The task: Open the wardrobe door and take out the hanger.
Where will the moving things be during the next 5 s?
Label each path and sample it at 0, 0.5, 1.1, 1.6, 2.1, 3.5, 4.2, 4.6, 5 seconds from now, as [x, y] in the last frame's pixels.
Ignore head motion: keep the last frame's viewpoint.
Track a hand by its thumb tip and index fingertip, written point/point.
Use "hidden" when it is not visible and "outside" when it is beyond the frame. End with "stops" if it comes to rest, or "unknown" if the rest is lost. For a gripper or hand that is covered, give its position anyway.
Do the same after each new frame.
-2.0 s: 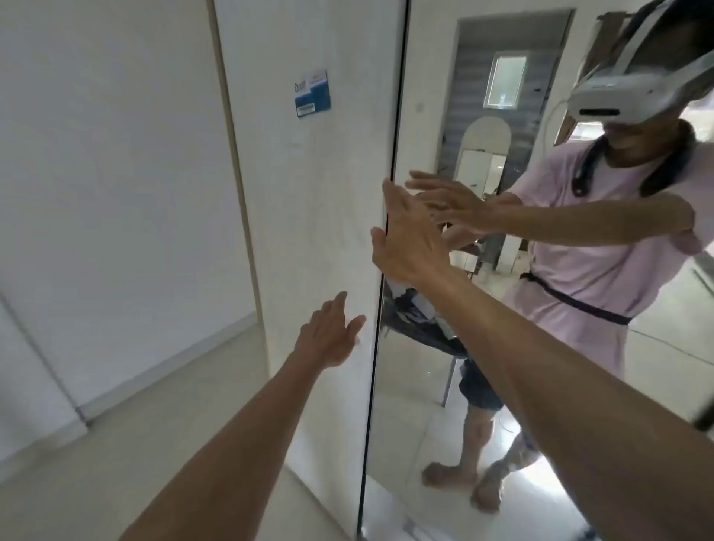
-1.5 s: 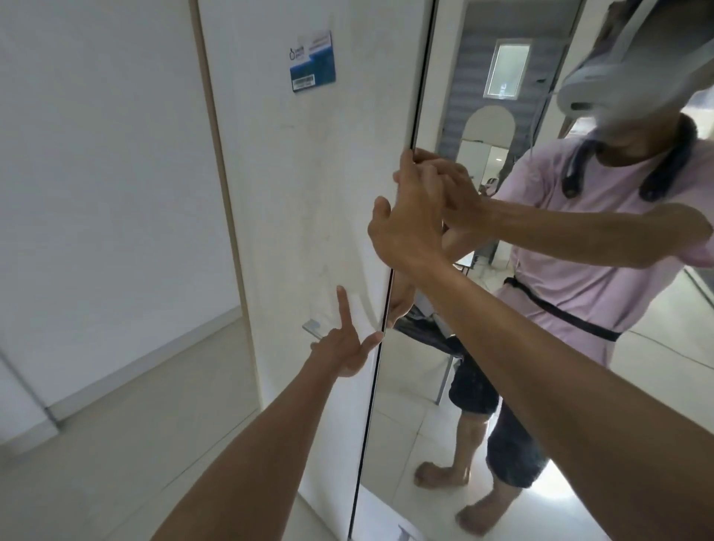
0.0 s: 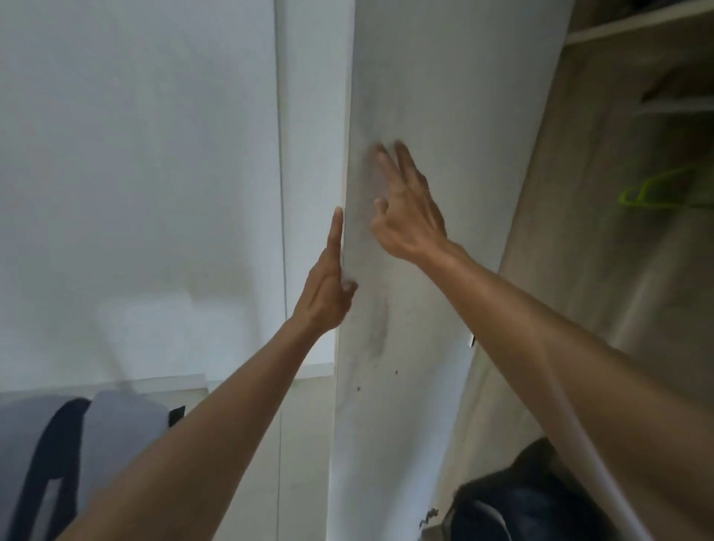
white wardrobe door: [418, 268] [377, 215] [365, 214] [397, 210] stops
left hand: [367, 266]/[335, 210] [328, 264]/[330, 191] [346, 262]/[330, 190] [556, 347]/[551, 294] outside unknown
right hand: [383, 197]/[382, 140] [361, 165]/[374, 123] [377, 169]/[385, 125] [624, 218]/[639, 186] outside unknown

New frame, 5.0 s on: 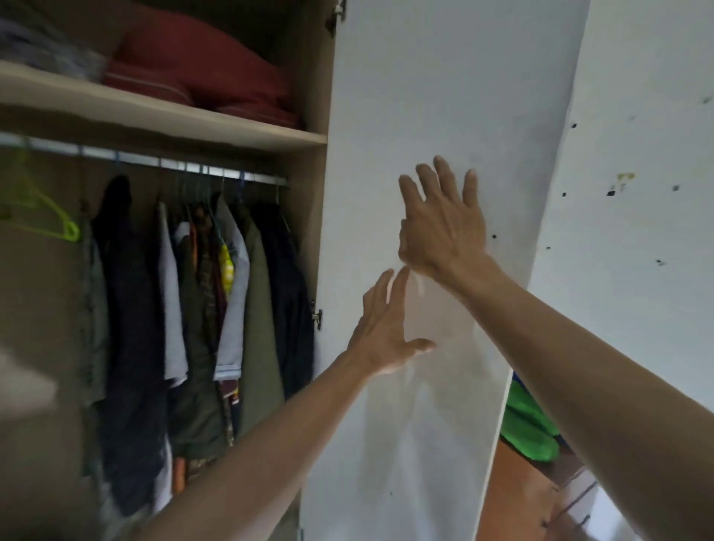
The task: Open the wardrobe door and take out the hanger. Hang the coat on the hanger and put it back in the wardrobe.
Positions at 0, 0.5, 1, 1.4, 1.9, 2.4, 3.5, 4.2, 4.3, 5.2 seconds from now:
green plastic hanger: [28, 206] [28, 206] [28, 206] [12, 198] [16, 202] [36, 188] [34, 257] outside outside hidden
left hand: [438, 341]/[402, 264] [215, 336]/[187, 288] [22, 224]/outside outside outside outside outside outside outside unknown
right hand: [410, 227]/[408, 173] [217, 264]/[221, 248] [56, 193]/[67, 183] [13, 194]/[28, 175] [26, 193]/[31, 191] [49, 198]/[56, 203] [50, 253]/[55, 254] outside outside unknown

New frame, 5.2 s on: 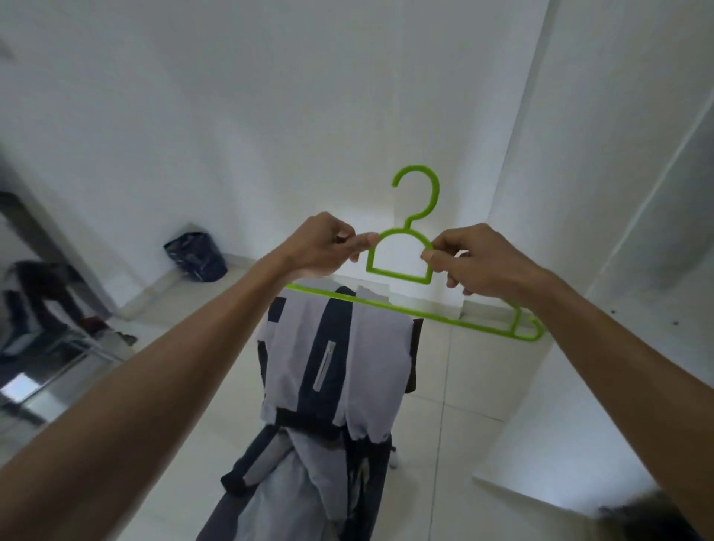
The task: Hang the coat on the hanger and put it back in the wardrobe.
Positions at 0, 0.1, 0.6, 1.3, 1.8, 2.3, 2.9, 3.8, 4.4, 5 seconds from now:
green plastic hanger: [399, 271] [385, 279] [367, 303] [351, 327] [354, 315] [332, 281] [253, 269] [241, 300] [292, 229] [163, 346]
grey and navy jacket: [335, 363] [335, 363] [335, 363] [321, 350] [312, 333] [274, 355] [220, 383] [175, 382] [200, 343] [121, 376]
left hand: [378, 232]/[354, 265] [362, 243]/[341, 272] [338, 275]/[322, 301] [311, 276]/[297, 279] [301, 269]/[289, 272] [239, 303]/[253, 293] [238, 311]/[235, 272] [181, 219]/[187, 187] [174, 231]/[175, 251] [200, 183]/[169, 210]
right hand: [424, 250]/[427, 261] [398, 251]/[403, 264] [358, 259]/[371, 279] [343, 291]/[366, 297] [355, 278]/[366, 288] [333, 223]/[336, 231] [185, 188]/[226, 177] [225, 230]/[231, 231] [278, 139]/[278, 140] [136, 291]/[174, 299]

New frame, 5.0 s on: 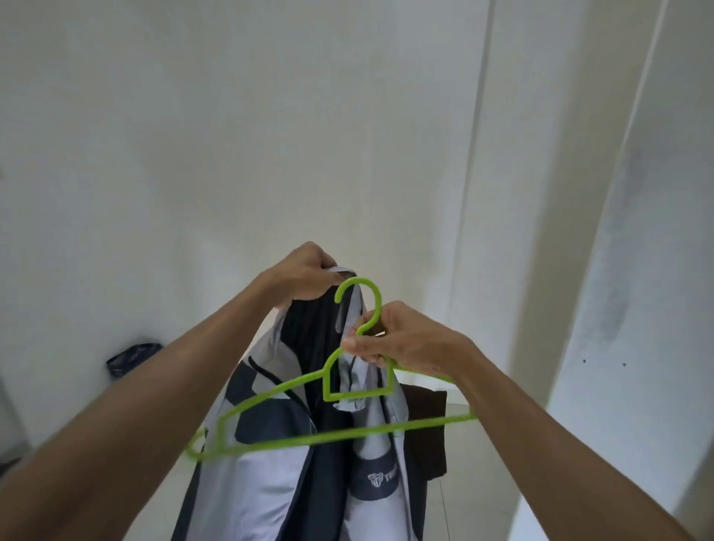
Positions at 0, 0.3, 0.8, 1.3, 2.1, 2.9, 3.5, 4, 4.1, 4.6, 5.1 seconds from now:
green plastic hanger: [358, 390] [330, 362] [343, 355] [378, 322] [337, 296] [340, 278] [324, 247] [303, 244] [297, 259] [308, 265] [332, 260]
grey and navy jacket: [307, 429] [315, 426] [308, 428] [332, 413] [296, 413] [291, 406] [259, 395] [269, 386] [271, 392] [324, 381] [335, 373]
left hand: [352, 273]/[331, 292] [343, 273]/[328, 288] [320, 308]/[305, 300] [265, 317]/[246, 321] [299, 263]/[282, 277] [306, 239]/[272, 266] [286, 216]/[257, 250] [263, 214]/[226, 241] [257, 229]/[212, 254] [274, 239]/[253, 264] [295, 218]/[288, 252]
right hand: [344, 346]/[353, 355] [316, 318]/[334, 300] [334, 310]/[337, 325] [360, 271]/[368, 291] [312, 243]/[320, 249] [374, 290]/[368, 256] [350, 322]/[347, 304] [389, 305]/[388, 314] [395, 283]/[402, 295] [397, 230]/[430, 239] [338, 240]/[348, 271]

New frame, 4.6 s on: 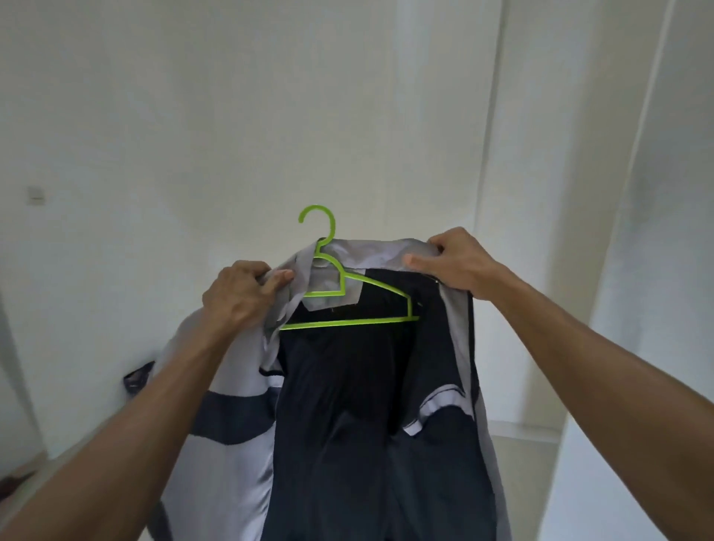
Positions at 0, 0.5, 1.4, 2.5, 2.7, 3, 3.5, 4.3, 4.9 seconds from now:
green plastic hanger: [322, 290] [345, 286] [357, 306] [390, 287] [376, 285] [367, 281] [331, 282] [334, 265] [559, 276]
grey and navy jacket: [335, 402] [346, 394] [348, 404] [346, 408] [339, 403] [344, 398] [316, 395] [321, 386] [510, 410]
left hand: [292, 266]/[272, 289] [311, 247]/[304, 278] [320, 271]/[314, 300] [275, 303]/[265, 298] [279, 310]/[268, 298] [296, 272]/[296, 278] [278, 269]/[276, 282] [287, 261]/[275, 265] [509, 261]/[493, 272]
right hand: [406, 259]/[437, 268] [350, 268]/[359, 297] [340, 197]/[341, 206] [378, 176]/[379, 186] [355, 175]/[356, 185] [344, 169]/[345, 180] [426, 329]/[418, 299] [392, 265]/[403, 271] [645, 273]/[661, 292]

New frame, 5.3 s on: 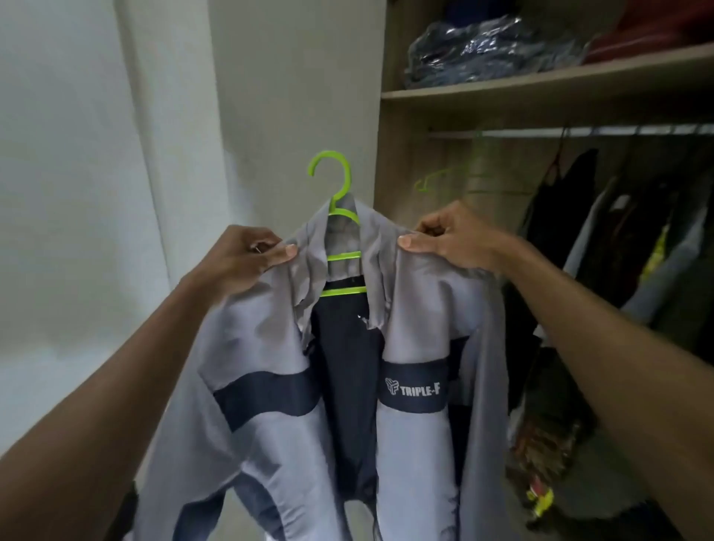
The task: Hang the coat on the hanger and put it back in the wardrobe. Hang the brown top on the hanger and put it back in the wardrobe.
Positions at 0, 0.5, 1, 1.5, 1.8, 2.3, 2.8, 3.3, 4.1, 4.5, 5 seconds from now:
green plastic hanger: [344, 253] [450, 232] [450, 202] [474, 180] [487, 161] [507, 147] [496, 151] [497, 141] stops
green plastic hanger: [469, 176] [469, 176] [469, 176] [469, 176] [469, 176] [469, 176] [469, 176] [469, 176] [464, 172] [475, 159] [460, 161]
grey and navy jacket: [340, 379] [454, 314] [441, 247] [452, 215] [466, 197] [465, 200] [450, 212] [449, 205] stops
left hand: [297, 246]/[287, 259] [406, 228]/[399, 240] [431, 199]/[428, 208] [469, 179]/[465, 191] [458, 136]/[459, 135] [469, 135]/[476, 121] [471, 141]/[475, 123] [473, 133]/[477, 122] [475, 131]/[479, 124] [475, 132]/[479, 124] [451, 147]/[454, 149]
right hand: [401, 241]/[412, 255] [494, 228]/[501, 238] [477, 191]/[477, 193] [485, 167]/[482, 167] [497, 152]/[504, 155] [497, 154]/[505, 156] [484, 172]/[498, 162] [474, 169]/[494, 152] [454, 178]/[458, 178] [464, 161]/[475, 160] [472, 154]/[464, 155]

